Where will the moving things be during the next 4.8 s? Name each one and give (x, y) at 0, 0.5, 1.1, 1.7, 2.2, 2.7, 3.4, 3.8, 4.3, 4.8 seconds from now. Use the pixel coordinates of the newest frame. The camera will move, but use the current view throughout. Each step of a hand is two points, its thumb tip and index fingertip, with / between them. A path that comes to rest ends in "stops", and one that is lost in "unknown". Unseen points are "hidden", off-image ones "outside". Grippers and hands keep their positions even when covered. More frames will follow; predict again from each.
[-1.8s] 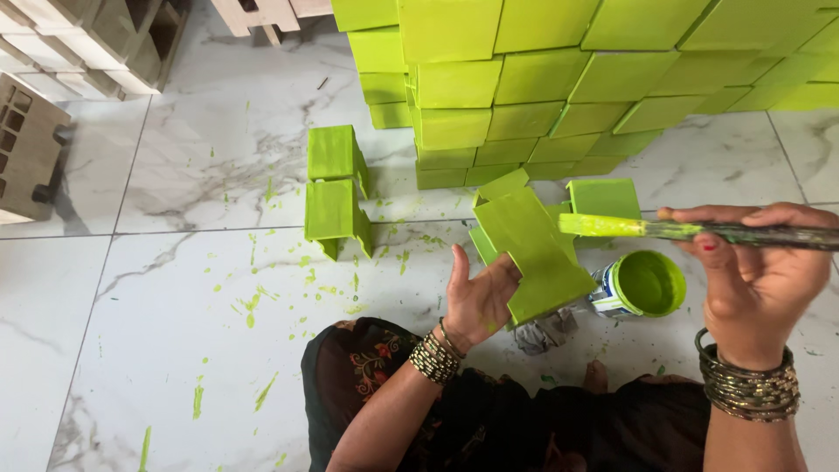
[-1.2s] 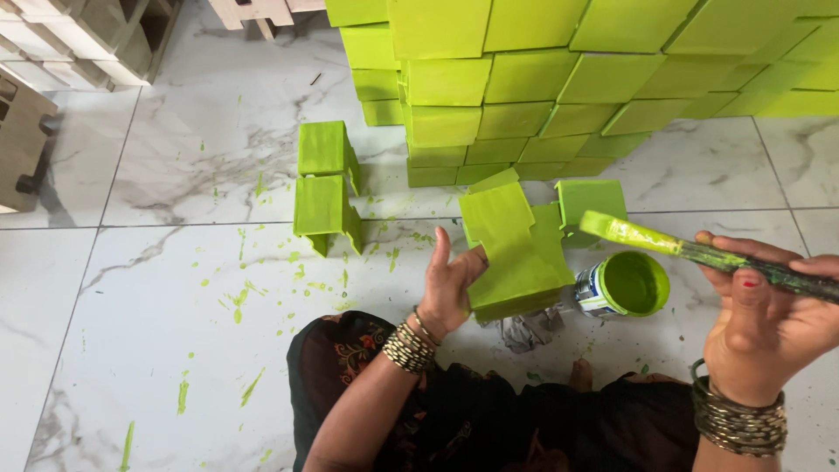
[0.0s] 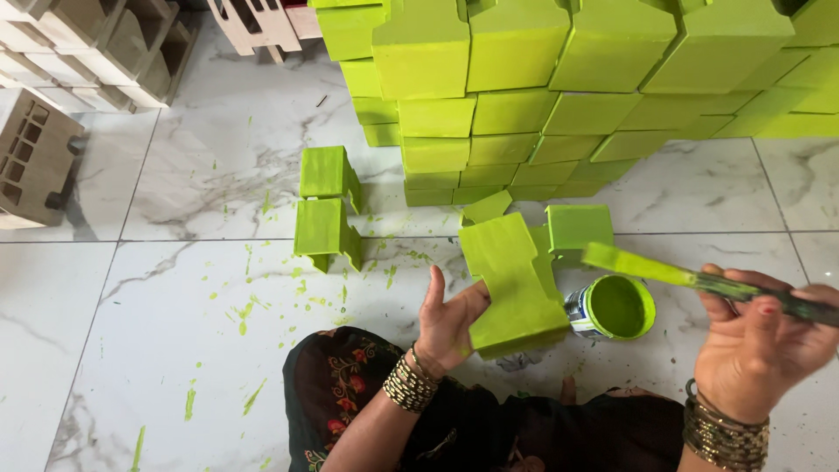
lime green wooden toy body shell: (513, 285) (482, 257) (474, 252) (475, 251) (479, 256) (474, 259) (443, 246) (441, 251) (439, 250) (435, 247)
paintbrush with green bristles: (714, 285) (684, 332) (675, 374) (661, 372) (670, 340) (703, 335) (666, 376) (576, 379) stops
left hand: (429, 266)/(520, 279) (428, 279)/(505, 250) (424, 289)/(498, 248) (416, 282)/(490, 248) (415, 287)/(493, 266) (397, 282)/(478, 267) (396, 286)/(458, 278) (405, 281)/(478, 234) (411, 293)/(472, 242) (399, 275)/(466, 261)
right hand: (760, 299)/(784, 297) (700, 341)/(747, 348) (687, 375)/(751, 383) (659, 374)/(714, 383) (696, 343)/(733, 353) (728, 360)/(783, 359) (682, 394)/(735, 405) (580, 415)/(632, 423) (580, 398)/(627, 405) (589, 408)/(638, 418)

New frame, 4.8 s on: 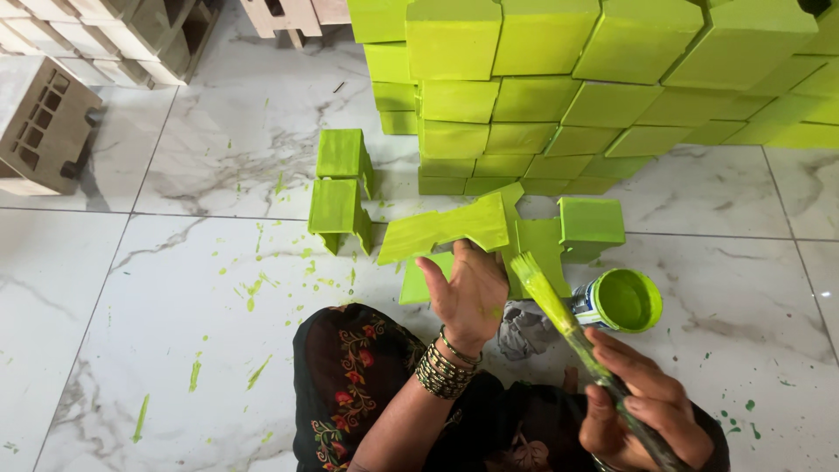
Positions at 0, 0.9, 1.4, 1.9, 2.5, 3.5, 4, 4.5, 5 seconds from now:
lime green wooden toy body shell: (450, 229) (449, 227) (449, 225) (451, 228) (465, 229) (486, 241) (505, 253) (514, 257) (516, 256)
paintbrush with green bristles: (593, 359) (587, 376) (614, 376) (696, 304) (736, 323) (746, 308) (716, 303) (744, 325) (757, 304)
left hand: (413, 255)/(479, 245) (414, 254)/(479, 238) (418, 255)/(478, 218) (443, 273)/(465, 211) (438, 269)/(490, 220) (435, 285)/(514, 241) (431, 292)/(517, 265) (442, 297)/(530, 266) (444, 298)/(530, 281)
right hand: (598, 387)/(647, 398) (588, 401)/(635, 412) (607, 387)/(633, 392) (657, 290)/(673, 281) (697, 310)/(720, 305) (787, 307)/(772, 311) (746, 305)/(774, 294) (796, 336)/(830, 328) (790, 314)/(820, 317)

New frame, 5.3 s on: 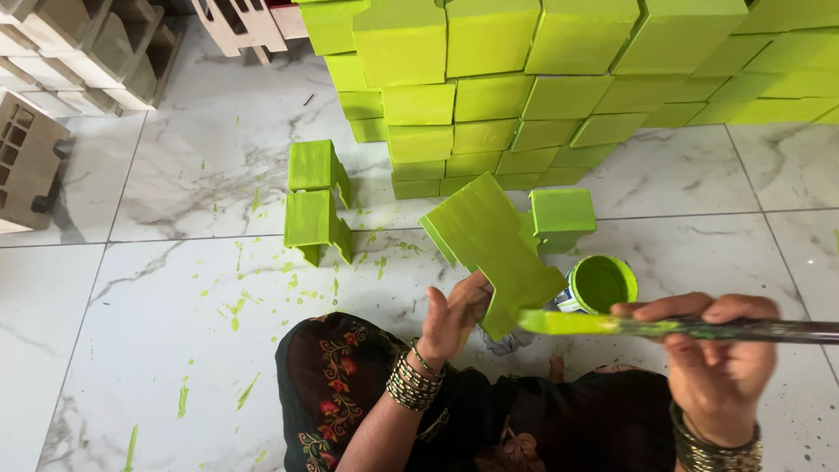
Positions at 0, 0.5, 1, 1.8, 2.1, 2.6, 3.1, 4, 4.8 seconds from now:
lime green wooden toy body shell: (494, 249) (497, 253) (527, 285) (555, 337) (557, 343) (559, 350) (568, 356) (558, 343) (540, 331)
paintbrush with green bristles: (675, 328) (685, 329) (691, 298) (672, 259) (669, 191) (580, 211) (527, 198) (520, 199) (643, 216)
left hand: (422, 291)/(511, 273) (428, 283)/(520, 270) (437, 294)/(535, 313) (470, 317)/(552, 354) (475, 337)/(558, 355) (504, 390)/(564, 341) (507, 392)/(570, 350) (490, 366)/(565, 336) (452, 329)/(562, 328)
right hand: (681, 330)/(715, 313) (696, 331)/(735, 318) (714, 305)/(750, 279) (655, 281)/(663, 252) (673, 197)/(693, 164) (538, 298)/(529, 269) (509, 284)/(502, 247) (506, 253)/(502, 231) (609, 262)/(608, 232)

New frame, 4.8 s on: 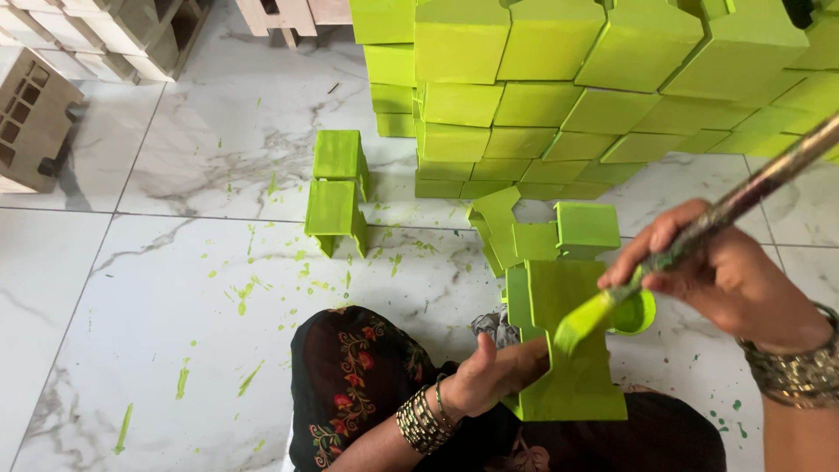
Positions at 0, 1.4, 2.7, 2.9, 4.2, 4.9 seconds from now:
lime green wooden toy body shell: (566, 344) (549, 352) (523, 340) (522, 337) (515, 320) (514, 337)
paintbrush with green bristles: (688, 239) (701, 215) (720, 257) (706, 317) (705, 302) (694, 300)
left hand: (480, 334)/(583, 343) (457, 336)/(552, 358) (419, 307)/(527, 337) (415, 299)/(525, 332) (409, 290)/(518, 310) (407, 292)/(520, 335)
right hand: (647, 281)/(650, 251) (683, 229)/(689, 218) (770, 263)/(794, 253) (747, 316)/(769, 307) (757, 322)/(792, 307) (729, 307)/(744, 304)

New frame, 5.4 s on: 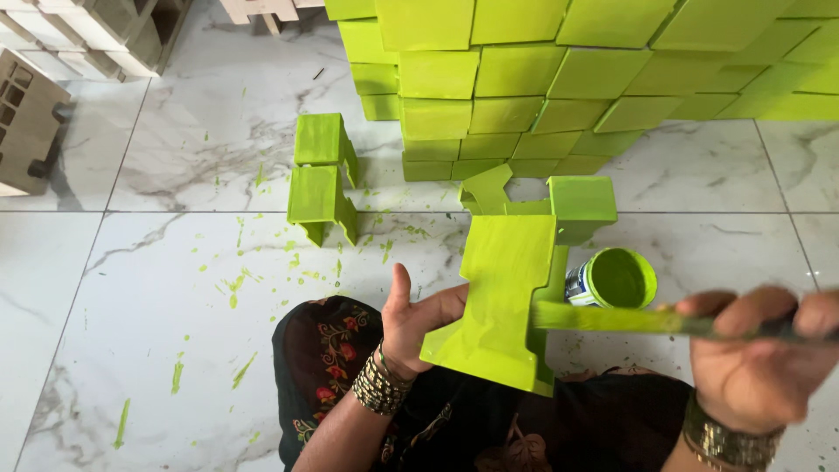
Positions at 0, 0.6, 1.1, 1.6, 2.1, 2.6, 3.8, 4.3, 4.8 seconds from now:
lime green wooden toy body shell: (501, 302) (497, 299) (494, 289) (482, 271) (491, 277) (484, 278) (490, 281) (495, 266) (497, 258)
paintbrush with green bristles: (688, 324) (675, 364) (664, 406) (673, 367) (644, 375) (617, 375) (650, 373) (639, 380) (644, 391)
left hand: (388, 265)/(503, 301) (393, 262)/(496, 284) (394, 257)/(494, 275) (393, 248)/(476, 261) (411, 247)/(474, 250) (404, 249)/(473, 248) (414, 252)/(489, 254) (420, 237)/(494, 235) (424, 230)/(496, 226)
right hand: (775, 344)/(799, 326) (711, 396)/(764, 397) (726, 439)/(753, 425) (713, 375)/(745, 374) (655, 384)/(710, 405) (626, 389)/(670, 398) (651, 376)/(690, 381) (635, 382)/(671, 385) (632, 387)/(666, 387)

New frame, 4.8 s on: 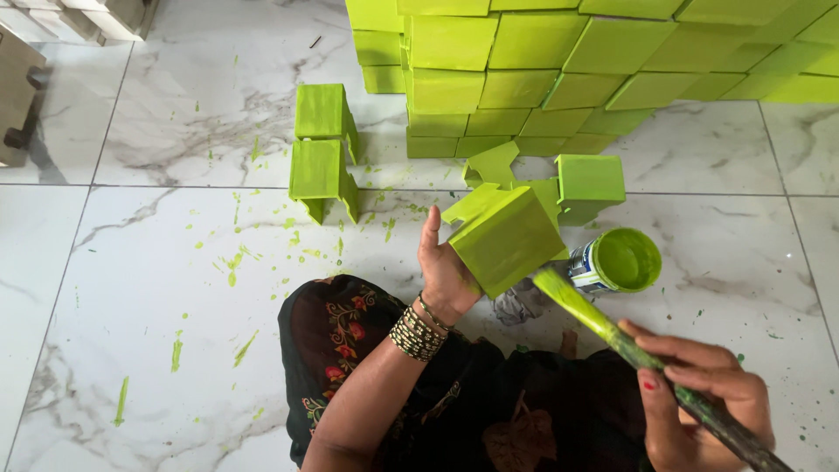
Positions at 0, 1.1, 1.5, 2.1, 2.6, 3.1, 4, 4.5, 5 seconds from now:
lime green wooden toy body shell: (503, 237) (470, 220) (467, 217) (486, 215) (455, 215) (453, 214) (508, 211) (479, 199) (477, 201)
paintbrush with green bristles: (655, 368) (587, 357) (588, 361) (625, 368) (588, 353) (593, 343) (713, 349) (744, 267) (731, 257)
left hand: (430, 208)/(502, 205) (414, 228)/(506, 196) (396, 226)/(493, 191) (395, 224)/(489, 187) (415, 246)/(500, 184) (419, 242)/(501, 182) (426, 253)/(492, 204) (390, 203)/(463, 180) (386, 185)/(468, 178)
right hand: (644, 364)/(677, 364) (573, 360)/(606, 362) (575, 362)/(602, 367) (610, 368)/(641, 375) (570, 351)/(601, 356) (577, 338)/(605, 344) (709, 358)/(743, 374) (688, 250)/(716, 249) (685, 253)/(710, 240)

